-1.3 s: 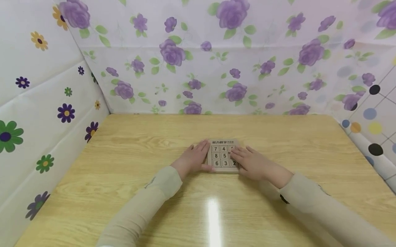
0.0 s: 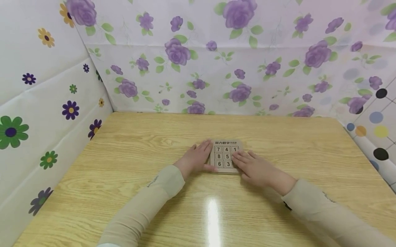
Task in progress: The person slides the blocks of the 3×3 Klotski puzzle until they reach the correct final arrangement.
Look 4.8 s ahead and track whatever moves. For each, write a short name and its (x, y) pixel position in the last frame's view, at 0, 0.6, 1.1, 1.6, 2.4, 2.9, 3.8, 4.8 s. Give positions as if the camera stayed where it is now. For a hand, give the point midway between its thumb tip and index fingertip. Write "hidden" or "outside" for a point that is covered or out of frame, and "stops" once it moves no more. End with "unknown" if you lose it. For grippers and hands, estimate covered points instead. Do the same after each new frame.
wooden number 3 tile: (228, 164) (232, 164) (237, 164) hidden hidden hidden hidden hidden
wooden number 6 tile: (220, 164) (220, 164) (220, 164) (220, 164) (228, 164) hidden hidden (228, 164)
right hand: (233, 164) (232, 169) (237, 169) (225, 169) (232, 170) (224, 165) (223, 170) (221, 159)

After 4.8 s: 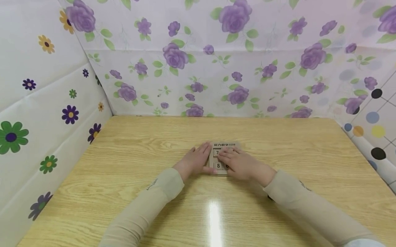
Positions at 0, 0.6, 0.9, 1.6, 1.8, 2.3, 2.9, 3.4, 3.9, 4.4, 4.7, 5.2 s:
wooden number 4 tile: (226, 151) (226, 151) (226, 152) (221, 152) stops
right hand: (219, 161) (222, 166) (224, 160) (220, 157) (217, 157) (226, 156) (227, 157) (225, 156) (233, 163) (233, 158) (232, 157) (234, 167)

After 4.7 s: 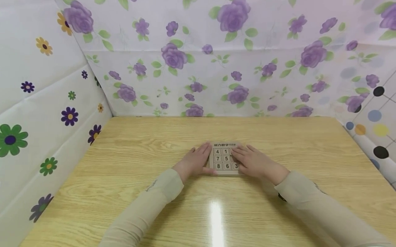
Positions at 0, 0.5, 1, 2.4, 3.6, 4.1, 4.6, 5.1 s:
wooden number 6 tile: (227, 166) (227, 166) (227, 166) (236, 166) hidden hidden hidden hidden
wooden number 8 tile: (218, 166) (218, 166) (218, 166) (218, 166) (225, 166) stops
right hand: (232, 157) (234, 167) (236, 167) (233, 172) (224, 171) (226, 168) (219, 164) (221, 172)

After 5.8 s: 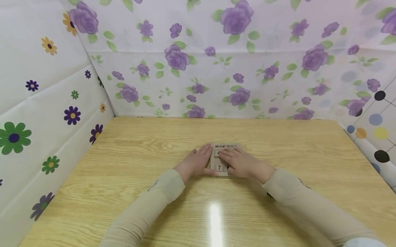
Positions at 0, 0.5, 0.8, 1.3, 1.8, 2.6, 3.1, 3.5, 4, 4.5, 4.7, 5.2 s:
right hand: (221, 159) (222, 165) (223, 166) (227, 159) (220, 160) (230, 158) (231, 158) (227, 158) (235, 163) (236, 162) (235, 159) (236, 166)

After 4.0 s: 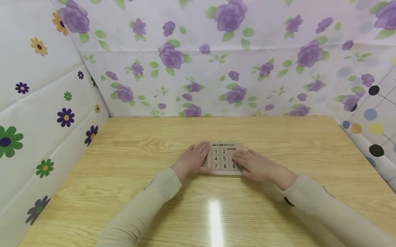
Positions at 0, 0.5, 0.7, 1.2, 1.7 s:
right hand: (232, 161) (233, 160) (232, 158) (233, 164) (236, 173)

